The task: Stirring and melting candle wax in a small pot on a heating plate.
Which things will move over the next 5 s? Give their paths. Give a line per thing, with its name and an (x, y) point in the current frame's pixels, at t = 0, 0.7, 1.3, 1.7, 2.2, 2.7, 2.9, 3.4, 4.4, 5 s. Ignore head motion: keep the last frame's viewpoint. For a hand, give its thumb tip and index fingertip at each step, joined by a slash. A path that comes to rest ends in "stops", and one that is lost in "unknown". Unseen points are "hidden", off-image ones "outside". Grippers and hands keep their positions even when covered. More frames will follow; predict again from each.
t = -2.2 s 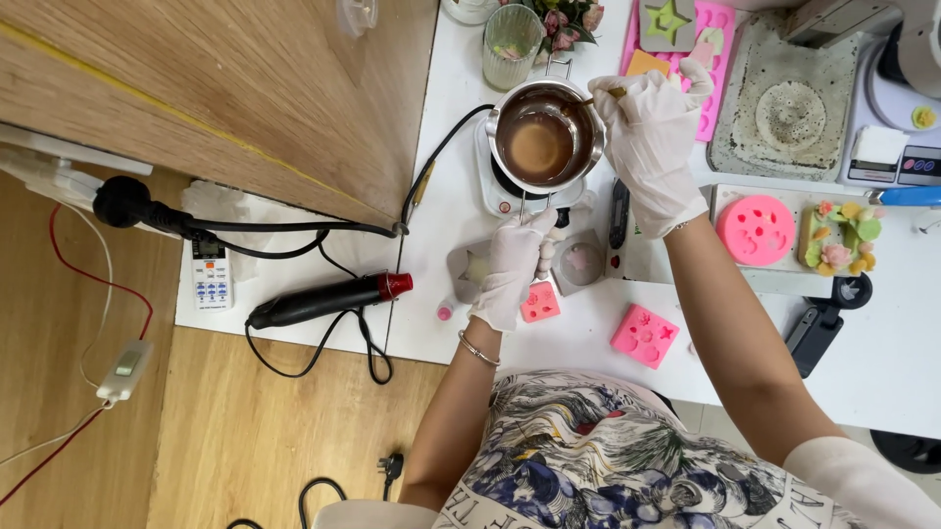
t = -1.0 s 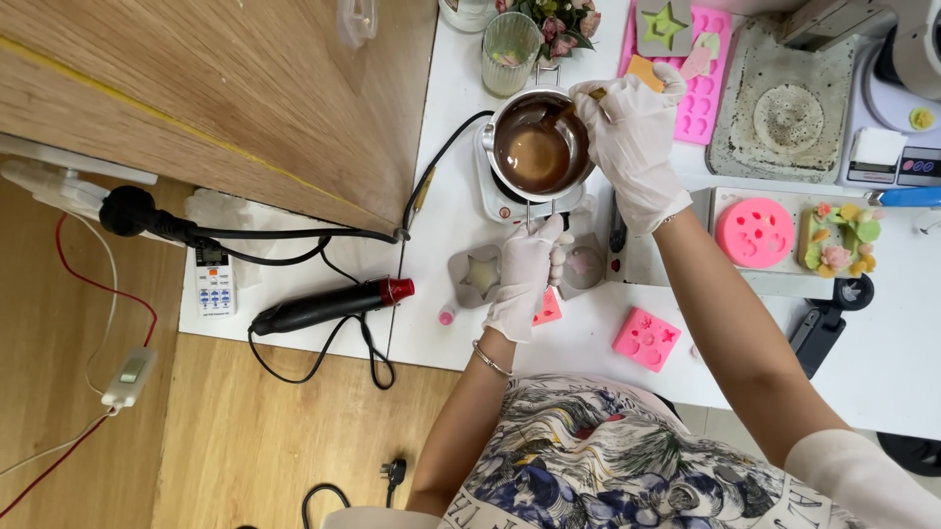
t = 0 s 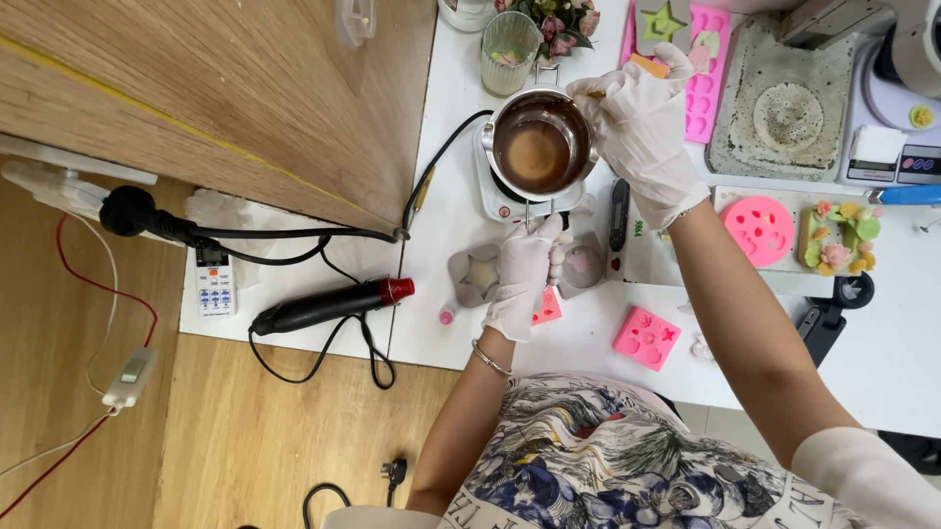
small gold stirring spoon: (576, 98) (574, 110) (586, 112) (587, 116) (585, 122) (589, 130) (589, 135) (591, 135) (590, 126) (591, 124)
right hand: (593, 105)/(582, 99) (601, 112)/(586, 110) (602, 115)/(586, 109) (605, 125)/(586, 112) (599, 131)/(588, 116) (604, 135)/(594, 124) (605, 141)/(593, 125) (604, 140)/(603, 130) (600, 127)/(597, 120) (605, 127)/(594, 120)

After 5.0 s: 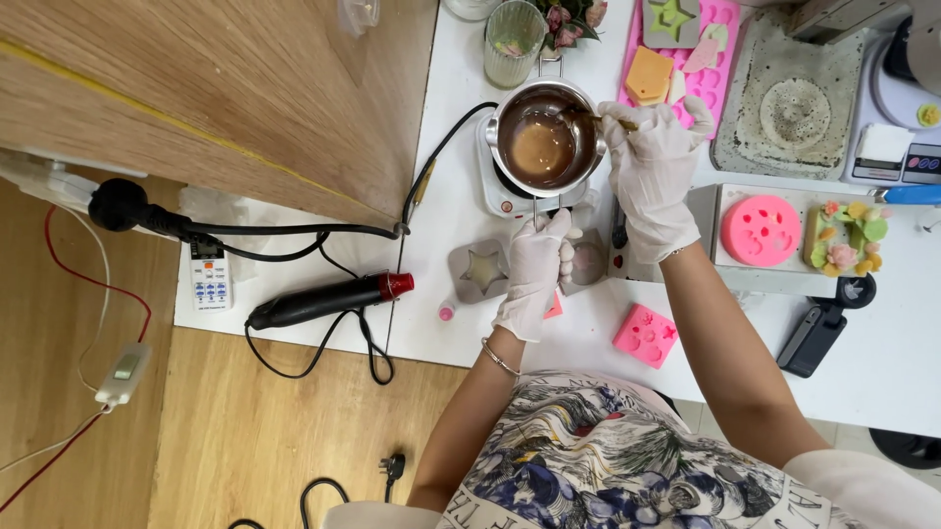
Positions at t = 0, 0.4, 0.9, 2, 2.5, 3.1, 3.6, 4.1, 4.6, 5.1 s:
small gold stirring spoon: (600, 118) (601, 120) (603, 126) (587, 170) (591, 156) (590, 155) (596, 145) (585, 136) (593, 138) (594, 139)
left hand: (564, 211)/(568, 234) (564, 211)/(567, 232) (568, 212)/(573, 233) (581, 211)/(590, 234) (582, 211)/(598, 235) (583, 212)/(598, 236) (585, 212)/(600, 233) (586, 210)/(600, 236) (585, 214)/(587, 236) (585, 212)/(588, 231)
right hand: (614, 122)/(603, 114) (613, 120)/(605, 112) (608, 125)/(602, 120) (592, 178)/(598, 180) (594, 158)/(601, 160) (594, 161)/(599, 157) (603, 152)/(605, 143) (590, 132)/(594, 137) (596, 143)/(600, 143) (595, 155)/(595, 153)

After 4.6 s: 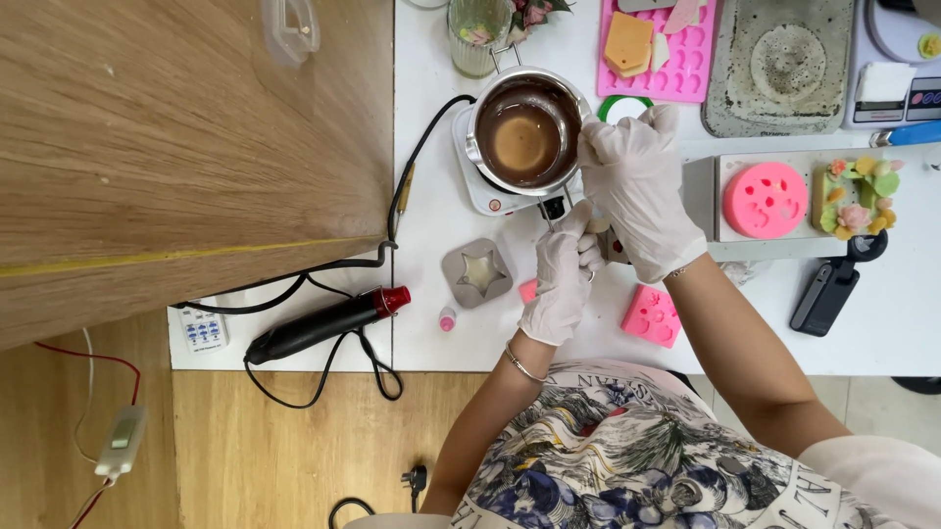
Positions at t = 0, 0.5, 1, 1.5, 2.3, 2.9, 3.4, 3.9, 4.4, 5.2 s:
small gold stirring spoon: (581, 128) (583, 128) (582, 127) (582, 129) (590, 122) (579, 132) (589, 124) (561, 155) (557, 152) (571, 144)
right hand: (585, 133)/(589, 132) (585, 145)/(585, 142) (585, 141)/(589, 134) (582, 146)/(588, 132) (601, 136)/(603, 130) (582, 149)/(588, 136) (599, 135)/(600, 129) (578, 173)/(582, 161) (569, 167)/(572, 156) (582, 145)/(592, 134)

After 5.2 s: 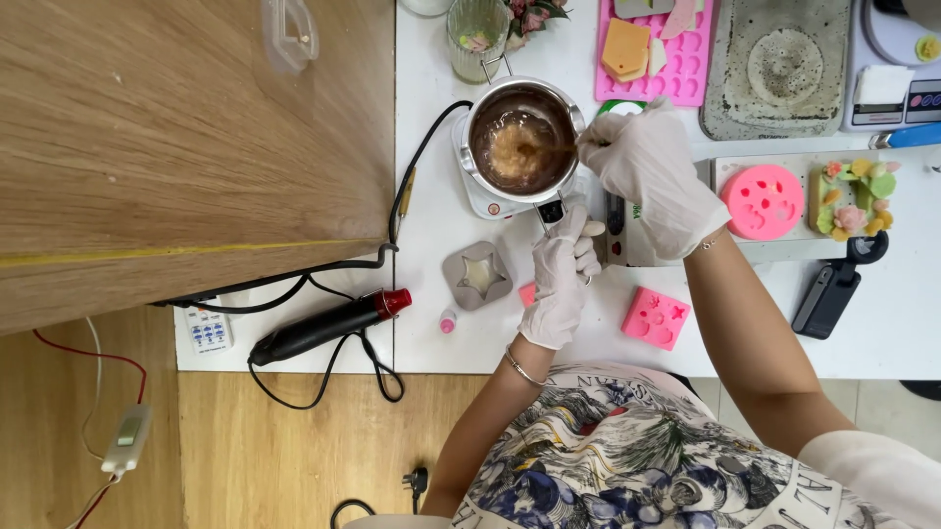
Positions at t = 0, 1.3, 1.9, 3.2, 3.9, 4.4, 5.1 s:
small gold stirring spoon: (570, 147) (565, 146) (567, 139) (552, 137) (562, 149) (554, 138) (588, 130)
right hand: (581, 148)/(590, 138) (583, 132)/(593, 135) (579, 125)/(591, 129) (567, 133)/(577, 133) (574, 144)/(578, 144) (566, 138)/(574, 130) (599, 136)/(606, 132)

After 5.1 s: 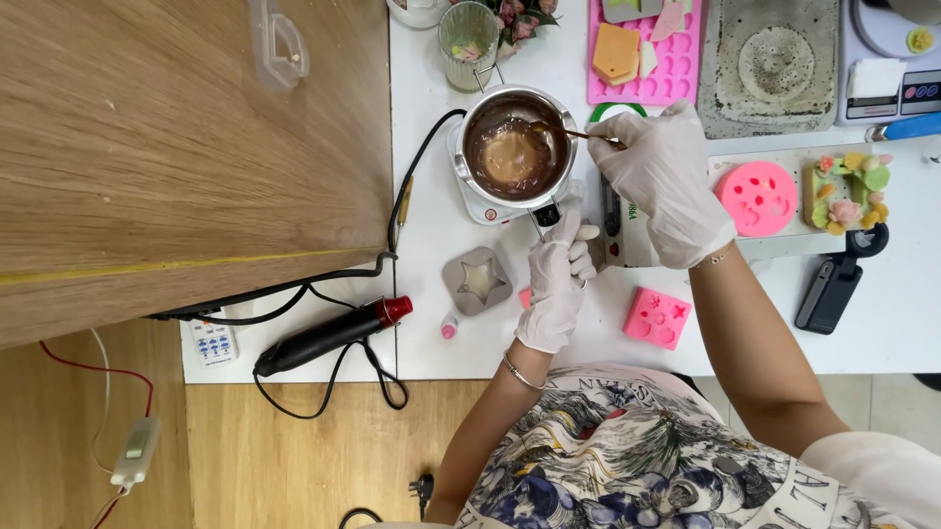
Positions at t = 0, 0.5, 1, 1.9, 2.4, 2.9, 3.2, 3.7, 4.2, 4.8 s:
small steel melting pot: (516, 145) (517, 149) (521, 154) (520, 169) (520, 166) (517, 161) stops
small gold stirring spoon: (579, 134) (581, 152) (530, 185) (518, 177) (521, 167) (526, 145) (550, 122) (543, 140) (562, 132) (563, 144)
left hand: (569, 214)/(590, 232) (571, 218)/(590, 237) (568, 235)/(575, 254) (568, 261)/(577, 262) (568, 247)/(569, 261) (572, 228)/(577, 246) (570, 227)/(593, 243) (573, 228)/(581, 241) (572, 230)/(577, 245) (569, 228)/(575, 246)
right hand: (590, 140)/(597, 135) (601, 154)/(598, 143) (560, 225)/(541, 197) (552, 223)/(523, 199) (552, 217)/(524, 183) (564, 178)/(532, 150) (563, 135)/(555, 116) (554, 155)/(550, 139) (574, 138)/(572, 124) (568, 150)/(567, 135)

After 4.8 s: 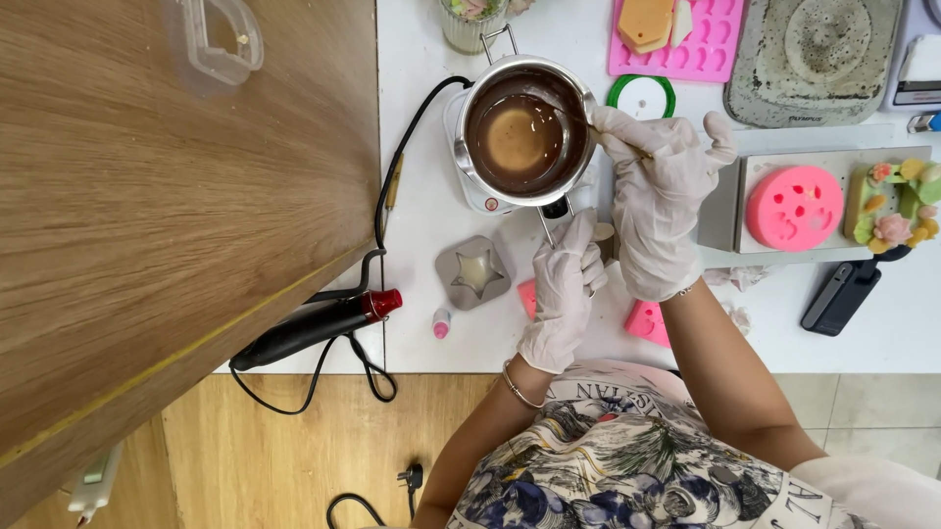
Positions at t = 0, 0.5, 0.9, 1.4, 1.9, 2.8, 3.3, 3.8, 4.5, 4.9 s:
small gold stirring spoon: (593, 128) (579, 133) (588, 114) (592, 121) (595, 111) (581, 121) (587, 114) (587, 132) (577, 142) (561, 137)
left hand: (583, 217)/(586, 236) (583, 217)/(590, 229) (582, 219)/(588, 233) (583, 215)/(594, 232) (581, 216)/(588, 231) (581, 216)/(587, 231) (583, 215)/(585, 228) (579, 217)/(587, 226) (573, 224)/(594, 232) (577, 237)/(590, 230)
right hand: (598, 136)/(600, 119) (592, 142)/(593, 129) (604, 120)/(598, 110) (599, 119)/(600, 109) (616, 118)/(609, 104) (591, 126)/(585, 106) (601, 118)/(596, 104) (604, 147)/(594, 122) (591, 162)/(583, 129) (578, 170)/(570, 139)

